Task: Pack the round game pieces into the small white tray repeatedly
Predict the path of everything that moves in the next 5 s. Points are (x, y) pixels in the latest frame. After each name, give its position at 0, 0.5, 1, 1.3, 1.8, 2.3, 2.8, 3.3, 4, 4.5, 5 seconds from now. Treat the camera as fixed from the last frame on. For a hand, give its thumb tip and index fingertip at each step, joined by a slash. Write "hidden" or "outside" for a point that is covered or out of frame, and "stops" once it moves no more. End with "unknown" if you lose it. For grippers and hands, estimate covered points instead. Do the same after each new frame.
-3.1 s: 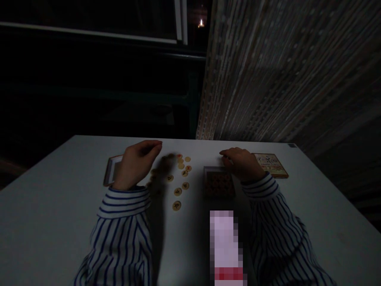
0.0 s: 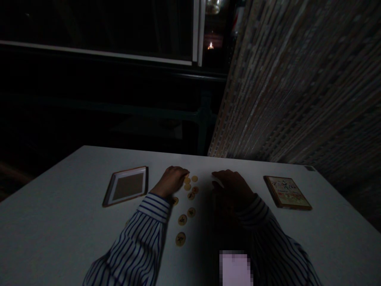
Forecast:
round wooden game piece with red character: (187, 176) (186, 172) (189, 166) (191, 164) (196, 165) (203, 168) (215, 175) (229, 178) (231, 182) (235, 178) (234, 178)
left hand: (187, 175)/(191, 174) (188, 173)/(190, 170) (190, 169)/(191, 161) (192, 168)/(192, 158) (197, 169)/(198, 159) (203, 174)/(205, 160) (215, 182)/(218, 165) (228, 184)/(232, 167) (230, 187)/(236, 171) (232, 186)/(230, 170) (233, 183)/(232, 175)
right hand: (215, 183)/(212, 174) (216, 182)/(213, 173) (218, 181)/(215, 172) (219, 181)/(216, 172) (222, 180)/(220, 170) (232, 182)/(229, 173) (239, 180)/(235, 171) (243, 178)/(239, 177) (239, 183)/(234, 180) (241, 180)/(238, 176) (240, 182)/(236, 177)

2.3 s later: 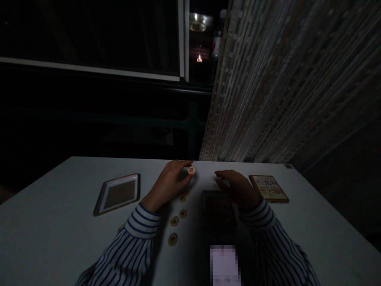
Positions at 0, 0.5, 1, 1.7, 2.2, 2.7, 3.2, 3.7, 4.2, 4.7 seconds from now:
round wooden game piece with red character: (191, 170) (202, 175) (214, 177) (216, 180) (219, 177) (218, 177) (218, 178) (217, 177) (217, 178) (217, 180)
left hand: (192, 175)/(193, 163) (202, 181)/(204, 166) (213, 182)/(216, 167) (215, 185)/(219, 171) (216, 184)/(215, 170) (217, 181)/(216, 174) (218, 181)/(219, 177) (217, 179)/(216, 175) (215, 178)/(215, 176) (215, 180)/(218, 178)
right hand: (218, 181)/(216, 174) (224, 179)/(220, 171) (226, 177)/(223, 176) (222, 181)/(219, 179) (224, 178)/(221, 175) (223, 179)/(220, 176) stops

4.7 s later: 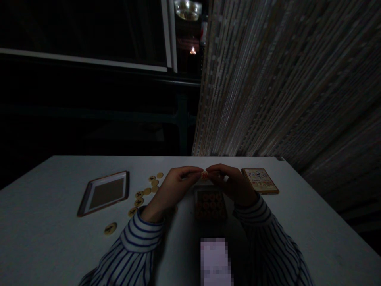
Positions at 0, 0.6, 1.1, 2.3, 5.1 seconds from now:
left hand: (203, 175)/(206, 173) (205, 177)/(205, 170) (207, 179)/(206, 175) (199, 173)/(201, 176) (192, 185)/(190, 184)
right hand: (210, 177)/(207, 173) (210, 177)/(207, 172) (209, 178)/(205, 175) (202, 182)/(199, 176) (200, 196)/(205, 197)

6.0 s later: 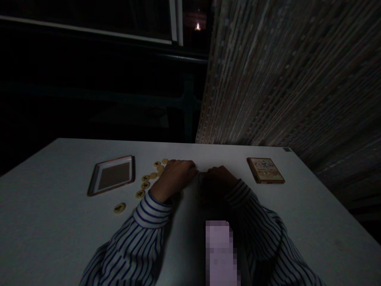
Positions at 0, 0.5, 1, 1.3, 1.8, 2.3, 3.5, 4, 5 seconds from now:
round wooden game piece with red character: hidden hidden hidden hidden (181, 165) (181, 165) (180, 166) (180, 163) (173, 162)
left hand: (197, 170)/(195, 171) (192, 165)/(192, 167) (182, 158)/(185, 159) (177, 154)/(179, 154) (162, 151)/(163, 149) (136, 168)/(140, 163) (158, 185)/(161, 180) (164, 170)/(167, 162) (174, 164)/(177, 160)
right hand: (205, 182)/(209, 183) (213, 171)/(212, 170) (216, 164)/(213, 163) (215, 164)/(213, 162) (213, 166)/(209, 162) (205, 170)/(202, 166) (182, 167)/(180, 166) (180, 163)/(179, 161) (174, 161)/(172, 162)

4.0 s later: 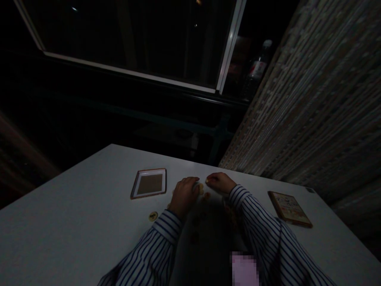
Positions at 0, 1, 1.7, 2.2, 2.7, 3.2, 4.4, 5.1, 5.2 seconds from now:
round wooden game piece with red character: (208, 183) (208, 182) (210, 181) (211, 182) (213, 184) (220, 188) (240, 191) (234, 186) (233, 186)
left hand: (198, 186)/(200, 179) (209, 183)/(210, 180) (210, 183)/(212, 180) (212, 186)/(213, 181) (213, 187)/(215, 182) (220, 191)/(221, 185) (239, 189)/(239, 190) (233, 184)/(231, 183) (233, 183)/(230, 182)
right hand: (208, 183)/(206, 180) (210, 181)/(205, 180) (212, 179)/(209, 180) (213, 181)/(211, 181) (221, 181)/(219, 181) (229, 187)/(227, 186) (242, 194)/(239, 190) (239, 189)/(234, 184) (238, 191)/(233, 184)

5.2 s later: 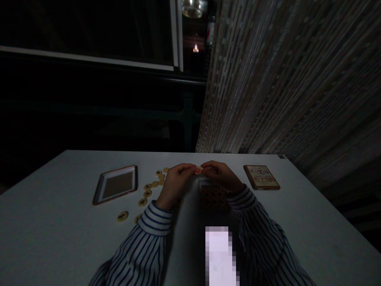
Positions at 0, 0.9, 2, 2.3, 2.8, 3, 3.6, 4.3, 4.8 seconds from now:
round wooden game piece with red character: (198, 170) (200, 173) (201, 172) (200, 173) (200, 172) (200, 173) (200, 174) (201, 174) (206, 178)
left hand: (197, 168)/(197, 166) (199, 170)/(199, 169) (200, 172)/(199, 169) (200, 172)/(199, 169) (199, 171)/(199, 169) (199, 172)/(199, 170) (200, 173)/(200, 172) (200, 175)/(201, 173) (198, 179)/(201, 178)
right hand: (204, 174)/(200, 168) (203, 173)/(199, 172) (204, 173)/(201, 171) (204, 173)/(200, 172) (201, 175)/(198, 172) (201, 177)/(198, 172) (200, 178)/(199, 172) (201, 179)/(200, 174) (205, 181)/(205, 177)

